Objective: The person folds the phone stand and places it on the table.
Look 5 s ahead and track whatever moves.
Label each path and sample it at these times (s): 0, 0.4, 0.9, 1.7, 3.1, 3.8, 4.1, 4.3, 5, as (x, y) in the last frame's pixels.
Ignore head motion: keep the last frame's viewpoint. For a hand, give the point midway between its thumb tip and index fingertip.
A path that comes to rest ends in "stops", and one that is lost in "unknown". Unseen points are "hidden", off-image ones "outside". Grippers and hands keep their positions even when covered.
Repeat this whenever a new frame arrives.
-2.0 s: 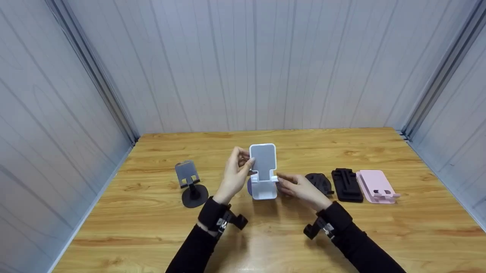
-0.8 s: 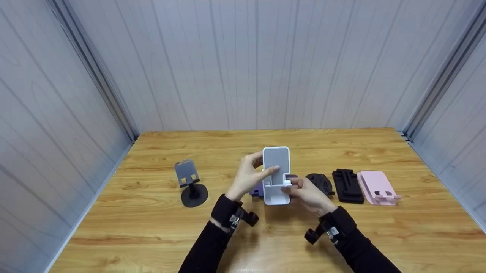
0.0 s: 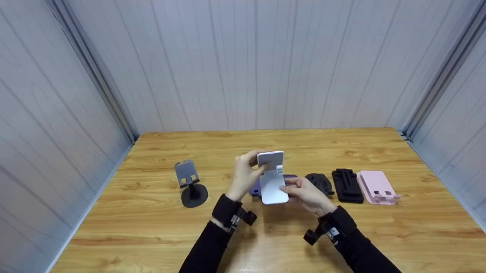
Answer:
white folding phone stand: (273, 177) (276, 176) (286, 172) (285, 171) (275, 171) (236, 172) (232, 182) stops
left hand: (268, 156) (270, 154) (278, 163) (270, 164) (260, 172) (223, 173) (220, 181) (219, 185) (225, 183)
right hand: (273, 184) (279, 179) (294, 163) (290, 168) (283, 172) (290, 175) (293, 174) (294, 175) (292, 178)

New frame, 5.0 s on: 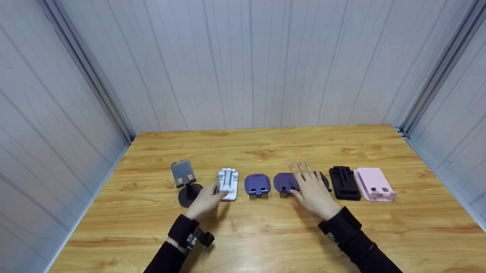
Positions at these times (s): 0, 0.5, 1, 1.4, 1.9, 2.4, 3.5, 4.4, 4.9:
gray phone stand with round black base: (186, 183) (186, 183) (186, 183) (186, 183) (186, 183) (187, 183) (197, 175) (261, 173) (274, 175)
left hand: (222, 183) (227, 180) (218, 173) (196, 164) (172, 160) (168, 165) (185, 162) (251, 159) (265, 161)
right hand: (289, 176) (288, 176) (287, 177) (288, 176) (289, 176) (289, 176) (287, 178) (276, 178) (275, 182)

